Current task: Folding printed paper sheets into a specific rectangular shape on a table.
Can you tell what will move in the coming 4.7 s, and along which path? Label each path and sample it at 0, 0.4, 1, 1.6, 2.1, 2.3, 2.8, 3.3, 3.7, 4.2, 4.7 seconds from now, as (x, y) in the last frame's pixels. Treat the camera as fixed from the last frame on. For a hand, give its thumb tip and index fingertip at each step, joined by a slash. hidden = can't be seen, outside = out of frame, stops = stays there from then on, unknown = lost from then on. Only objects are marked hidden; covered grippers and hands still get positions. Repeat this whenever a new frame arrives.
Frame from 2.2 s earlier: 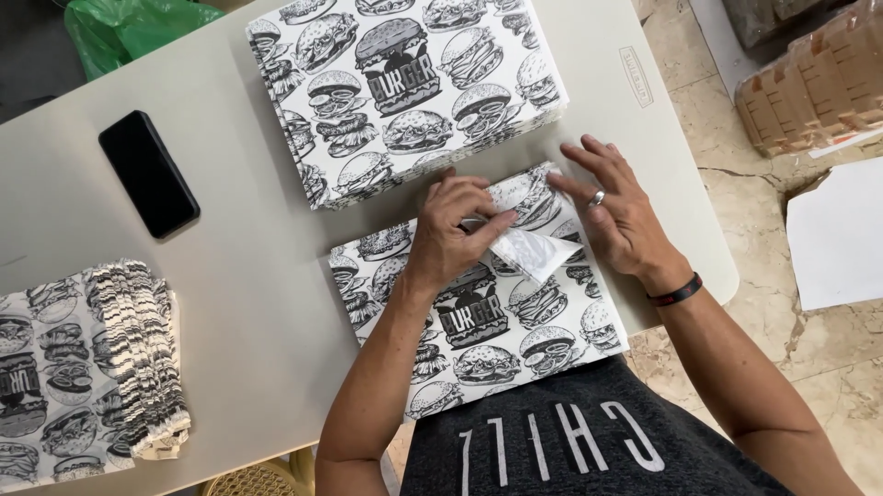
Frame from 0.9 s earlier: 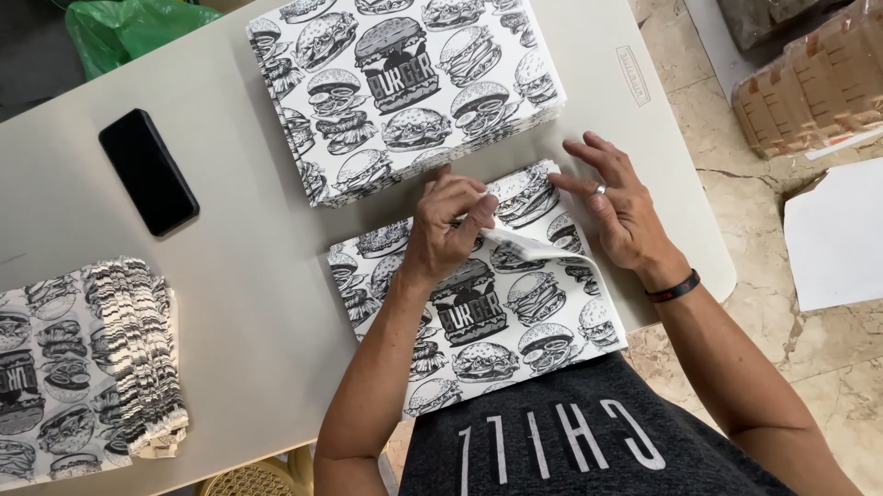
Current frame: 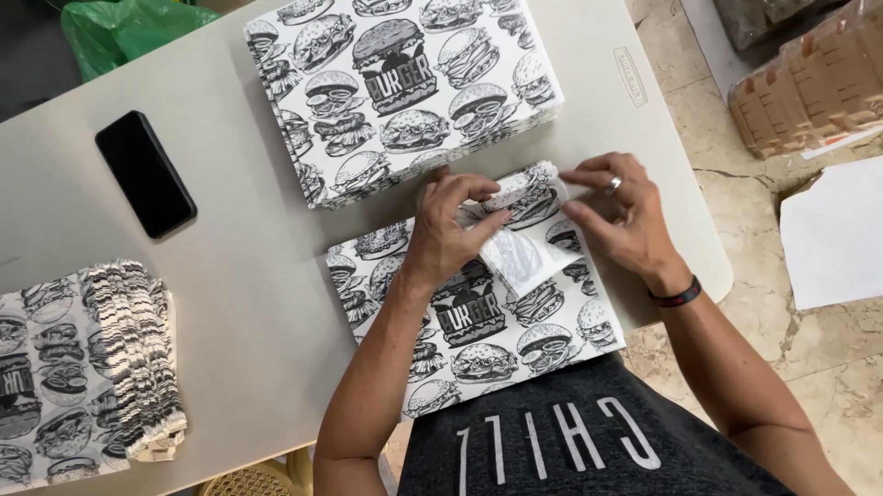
left hand: (509, 216)/(497, 193) (501, 213)/(503, 188) (511, 219)/(482, 217) (494, 235)/(491, 242) (496, 208)/(492, 211) (489, 202)/(495, 216) (500, 216)/(488, 238) (506, 228)/(490, 235) (504, 223)/(490, 228) (503, 219)/(502, 207) (500, 229)/(494, 236)
right hand: (569, 208)/(566, 178) (545, 211)/(551, 213) (542, 213)/(557, 222) (551, 210)/(554, 212) (547, 224)/(545, 240) (572, 215)/(543, 234) (571, 205)/(547, 176) (568, 205)/(546, 178) (564, 206)/(543, 179) (571, 221)/(531, 190) (579, 205)/(546, 181)

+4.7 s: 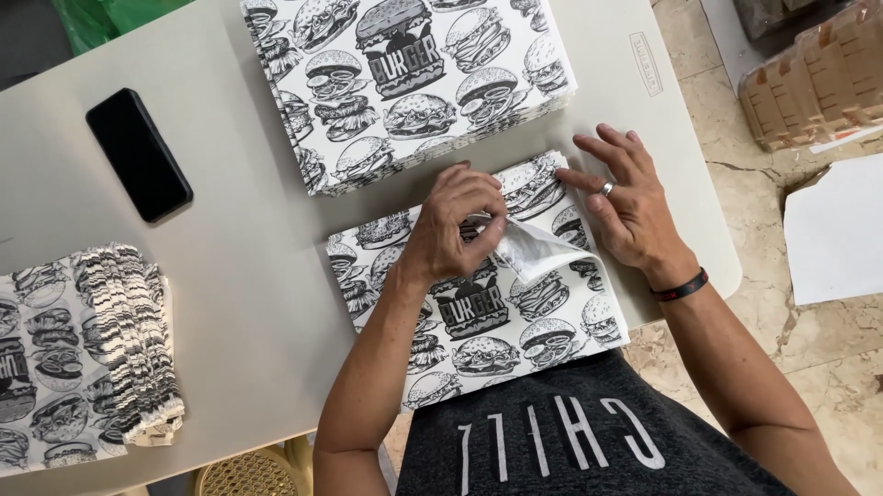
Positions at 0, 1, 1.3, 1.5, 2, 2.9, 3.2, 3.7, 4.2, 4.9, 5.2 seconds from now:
left hand: (509, 222)/(502, 229) (514, 216)/(496, 223) (513, 219)/(507, 219) (503, 215)/(498, 227) (516, 213)/(498, 214) (512, 208)/(491, 219) (521, 216)/(503, 184) (515, 201)/(486, 220) (514, 204)/(496, 207) (514, 198)/(482, 218) (503, 194)/(487, 223)
right hand: (592, 199)/(558, 173) (601, 197)/(561, 171) (601, 196)/(563, 169) (599, 195)/(560, 169) (575, 212)/(544, 180) (576, 208)/(543, 177) (599, 200)/(564, 162) (580, 200)/(550, 172) (603, 194)/(564, 164) (576, 208)/(541, 176) (594, 193)/(558, 161)

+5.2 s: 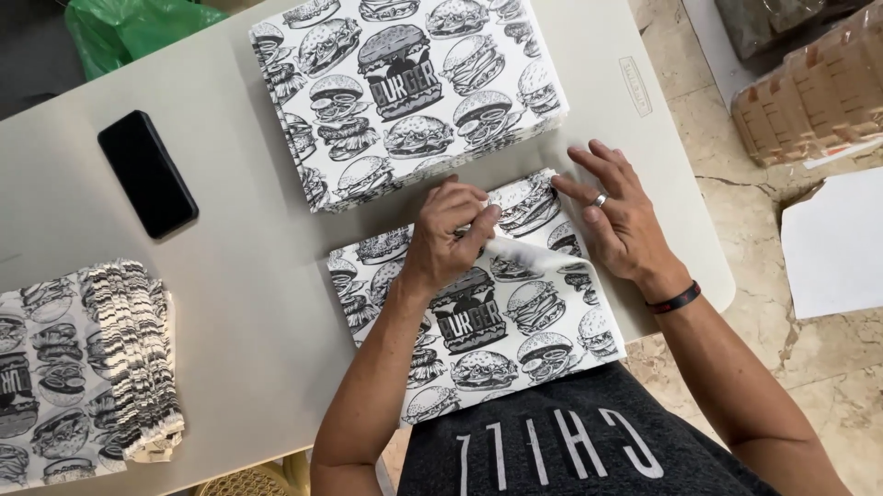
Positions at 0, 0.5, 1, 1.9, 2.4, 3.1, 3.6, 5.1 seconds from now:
left hand: (499, 211)/(484, 239) (500, 207)/(481, 234) (500, 211)/(478, 236) (505, 212)/(481, 234) (507, 214)/(483, 235) (512, 221)/(492, 228) stops
right hand: (586, 210)/(551, 179) (570, 223)/(537, 185) (576, 207)/(544, 182) (592, 210)/(553, 174) (575, 216)/(539, 192) (699, 428)/(626, 405) outside outside

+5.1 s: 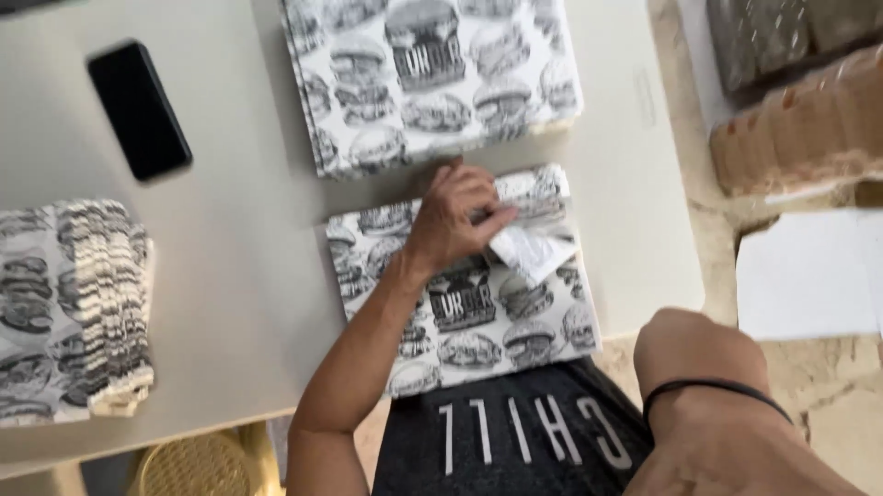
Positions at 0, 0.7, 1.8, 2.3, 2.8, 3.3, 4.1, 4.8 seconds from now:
left hand: (513, 213)/(488, 223) (516, 228)/(498, 237) (514, 237)/(511, 201) (519, 218)/(490, 231) (512, 224)/(510, 195) (502, 221)/(497, 221) (514, 217)/(493, 226) (511, 228)/(509, 221)
right hand: outside (598, 207)/(587, 172) (594, 216)/(568, 180) (571, 219)/(549, 191) (604, 213)/(570, 180) (597, 211)/(564, 187) (574, 218)/(549, 190) (600, 212)/(572, 175)

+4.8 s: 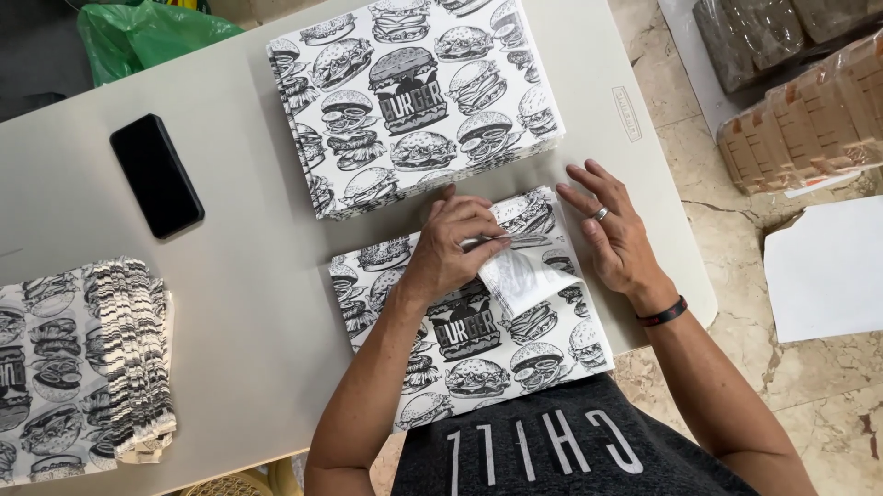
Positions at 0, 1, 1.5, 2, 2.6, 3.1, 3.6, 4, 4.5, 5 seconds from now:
left hand: (506, 245)/(502, 239) (508, 241)/(508, 209) (508, 232)/(486, 247) (511, 240)/(500, 224) (508, 231)/(485, 241) (497, 221)/(486, 249) (510, 232)/(491, 227) (507, 223)/(481, 243) (509, 230)/(487, 223) (507, 221)/(480, 243)
right hand: (589, 221)/(558, 187) (590, 224)/(554, 186) (569, 228)/(539, 203) (587, 225)/(550, 199) (566, 235)/(536, 206) (574, 228)/(543, 205) (587, 230)/(549, 197) (574, 225)/(542, 203) (592, 226)/(554, 196) (566, 228)/(539, 203)

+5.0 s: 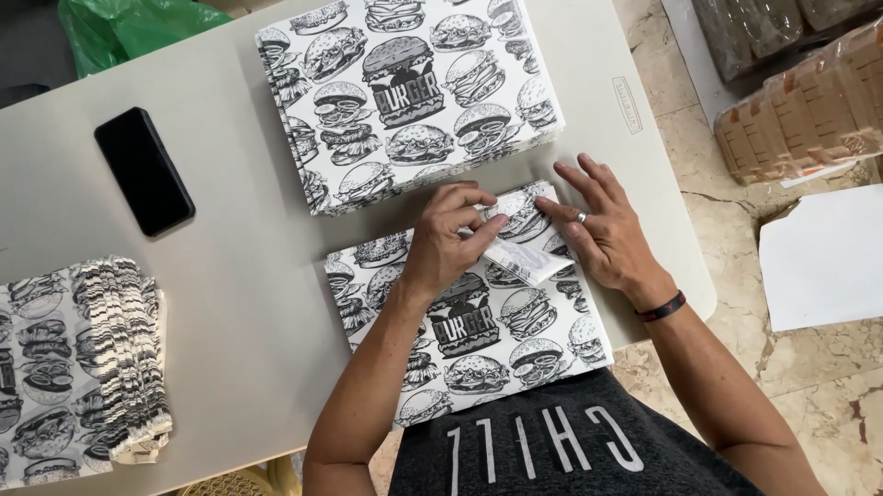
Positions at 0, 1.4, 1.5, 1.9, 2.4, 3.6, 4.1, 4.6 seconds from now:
left hand: (505, 217)/(477, 239) (505, 220)/(477, 240) (504, 220)/(478, 238) (503, 221)/(480, 240) (505, 219)/(476, 239) (500, 215)/(484, 223) (503, 213)/(476, 238) (495, 211)/(479, 235)
right hand: (565, 224)/(537, 199) (587, 221)/(554, 187) (587, 220)/(553, 188) (579, 221)/(544, 199) (566, 235)/(533, 202) (593, 219)/(553, 192) (574, 221)/(542, 197) (593, 221)/(550, 195)

